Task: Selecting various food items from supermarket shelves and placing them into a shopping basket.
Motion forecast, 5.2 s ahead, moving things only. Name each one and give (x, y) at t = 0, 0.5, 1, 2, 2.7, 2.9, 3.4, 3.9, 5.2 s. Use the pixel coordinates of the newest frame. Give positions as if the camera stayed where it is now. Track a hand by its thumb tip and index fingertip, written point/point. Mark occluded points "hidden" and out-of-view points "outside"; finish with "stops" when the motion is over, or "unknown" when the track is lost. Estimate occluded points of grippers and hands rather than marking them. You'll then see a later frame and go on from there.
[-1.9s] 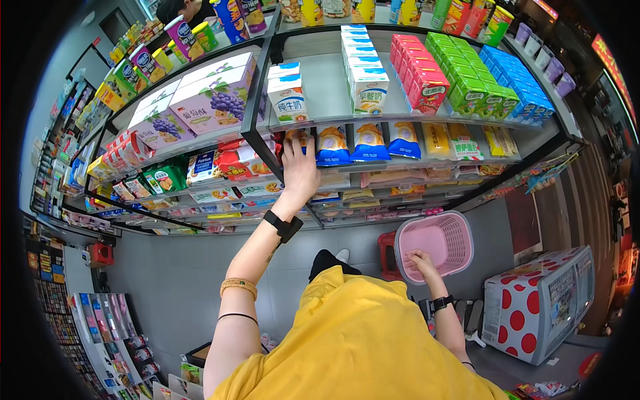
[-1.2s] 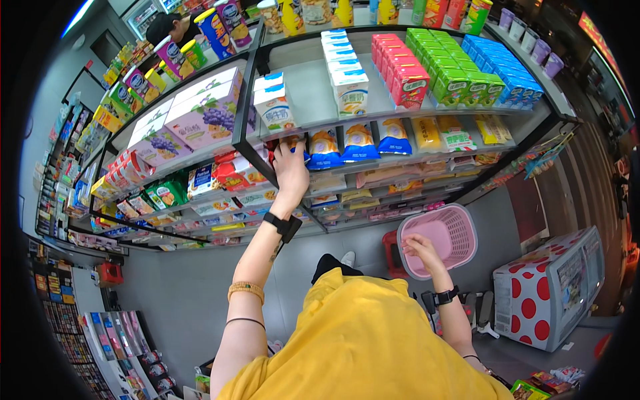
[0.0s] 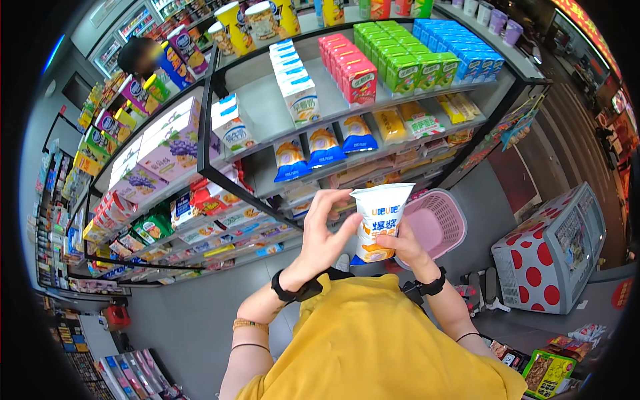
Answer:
white and blue bread packet: (378, 222) (379, 233) (369, 229) (383, 235) (399, 242) (394, 237) (391, 226) (429, 244) (417, 237)
white and blue bread packet: (290, 158) (290, 158) (290, 158) (290, 158) (287, 161) (285, 172) (362, 211) (407, 224) (415, 217)
left hand: (359, 219)/(350, 195) (352, 211)/(352, 211) (359, 219)/(357, 219) (298, 168)/(278, 153) (294, 155)/(281, 151) (294, 168)/(280, 161) (371, 234)/(357, 202) (417, 262)/(402, 220) (309, 146)/(284, 136)
right hand: (378, 238)/(371, 213) (379, 252)/(376, 225) (377, 237)/(373, 202) (384, 219)/(383, 215) (402, 231)/(402, 223) (396, 226)/(396, 219) (396, 198)/(383, 196) (447, 223)/(430, 216) (416, 246)/(421, 243)

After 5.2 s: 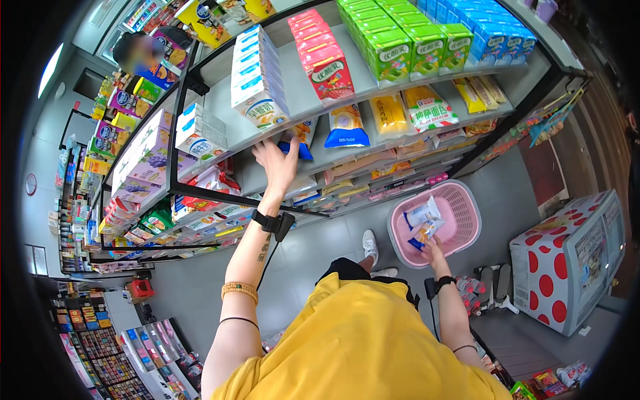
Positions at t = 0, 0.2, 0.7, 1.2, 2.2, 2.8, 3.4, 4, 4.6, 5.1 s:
white and blue bread packet: (299, 138) (304, 139) (301, 162) (396, 213) (425, 233) (424, 222) (427, 221) (427, 221) hidden hidden
white and blue bread packet: (346, 125) (346, 125) (346, 125) (346, 125) (330, 133) (383, 197) (442, 249) (426, 241) (423, 231) (430, 227)
left hand: (296, 139)/(270, 128) (310, 133)/(297, 123) (306, 174)/(291, 166) (359, 206)/(352, 187) (333, 132)/(327, 134) (380, 233)/(371, 189) (404, 170)/(399, 147) (399, 141)/(368, 103) (394, 144)/(369, 106) (400, 123)/(379, 102)
right hand: (425, 240)/(433, 235) (433, 247)/(433, 243) (396, 227)/(392, 220) (398, 224)/(404, 202) (423, 232)/(426, 236) (418, 224)/(421, 220) (440, 252)/(443, 248) (425, 244)/(424, 242) (416, 239)/(418, 241) (438, 240)/(434, 241)

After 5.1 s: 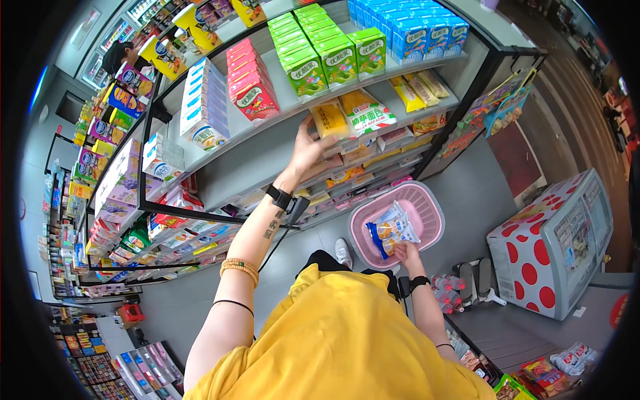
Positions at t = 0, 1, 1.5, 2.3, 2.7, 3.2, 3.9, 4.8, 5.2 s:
yellow-orange cake packet: (330, 120) (358, 200) (381, 223) (422, 221) (423, 217) (413, 210) (454, 221) (454, 235) (456, 236)
left hand: (334, 132)/(318, 115) (364, 219)/(361, 187) (390, 223)/(382, 188) (422, 226)/(418, 198) (424, 226)/(414, 195) (389, 194)/(381, 173) (327, 103)/(324, 118) (332, 112)/(331, 118) (329, 100)/(336, 104)
right hand: (403, 241)/(399, 242) (379, 232)/(376, 208) (376, 253)/(374, 231) (405, 254)/(407, 225) (409, 251)/(406, 221) (408, 238)/(402, 212) (438, 245)/(437, 221) (436, 251)/(439, 228) (440, 250)/(443, 230)

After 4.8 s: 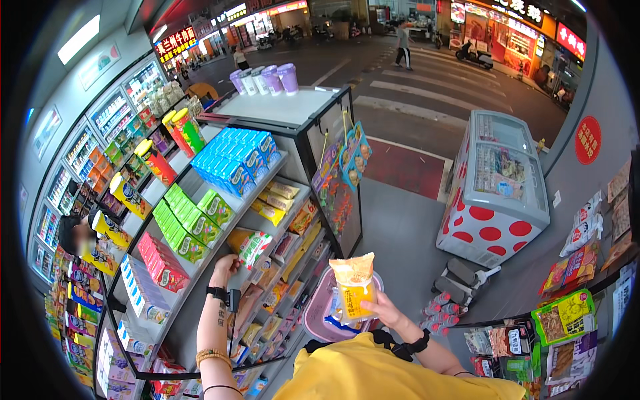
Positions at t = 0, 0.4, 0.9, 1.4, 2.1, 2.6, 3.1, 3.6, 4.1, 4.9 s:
yellow-orange cake packet: (355, 286) (362, 284) (365, 279) (376, 283) (384, 304) (349, 312) (340, 309) stops
green and white pizza bread packet: (250, 245) (245, 246) (261, 271) (317, 317) (339, 310) (337, 309) (329, 314) stops
left hand: (236, 255)/(238, 260) (226, 248)/(233, 248) (245, 273)/(248, 273) (311, 319)/(310, 320) (338, 313)/(336, 313) (329, 313)/(328, 312) (319, 359)/(319, 357) outside (302, 374)/(301, 374) outside
right hand: (361, 304)/(354, 287) (367, 300)/(362, 284) (376, 294)/(370, 283) (387, 300)/(384, 291) (397, 323)/(399, 317) (360, 322)/(359, 322) (344, 314)/(343, 315) (344, 322)/(348, 318) (287, 213)/(284, 197) (284, 202)/(283, 183)

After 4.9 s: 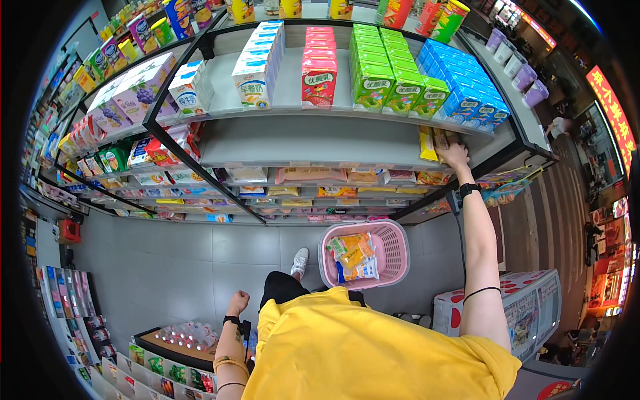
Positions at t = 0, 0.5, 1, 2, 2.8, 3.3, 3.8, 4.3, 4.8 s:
pair of long pale yellow snack packets: (446, 141) (453, 154) (427, 213) (371, 271) (380, 260) (378, 255) (380, 249) stops
left hand: (246, 295)/(244, 297) (256, 271)/(255, 272) (319, 237)/(320, 230) (363, 255)/(366, 240) (257, 295)/(250, 292) (253, 321)/(249, 321) (259, 299)/(254, 298) (263, 279)/(257, 278) (265, 280)/(260, 279)
right hand: (436, 150)/(448, 137) (450, 157)/(454, 159) (433, 232)/(433, 218) (376, 287)/(369, 262) (375, 260)/(380, 256) (373, 260)/(384, 253) (379, 247)/(386, 237) (413, 146)/(433, 137) (415, 145)/(429, 138)

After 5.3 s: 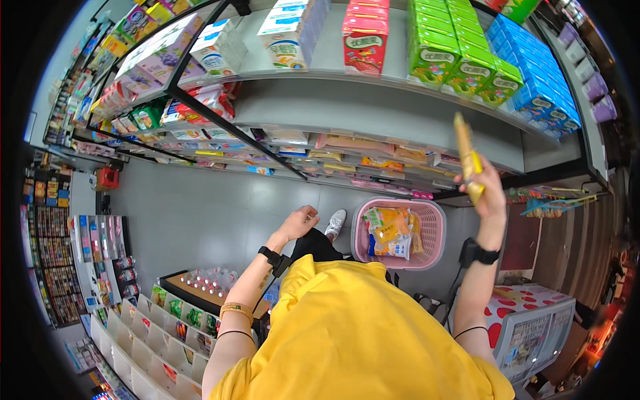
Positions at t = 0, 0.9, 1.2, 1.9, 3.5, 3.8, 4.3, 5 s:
long bright yellow snack packet: (468, 160) (392, 230) (392, 229) (390, 241) (377, 271) (347, 270) (334, 270) (373, 250)
left hand: (318, 220)/(315, 215) (373, 207)/(376, 200) (376, 202)/(378, 201) (384, 225)/(387, 221) (369, 272)/(366, 263) (334, 269)/(330, 259) (319, 263)/(315, 260) (274, 322)/(307, 316)
right hand: (472, 177)/(468, 153) (395, 262)/(405, 230) (391, 259)/(404, 229) (397, 239)/(402, 233) (374, 265)/(376, 261) (342, 258)/(346, 253) (326, 257)/(329, 251) (343, 258)/(356, 249)

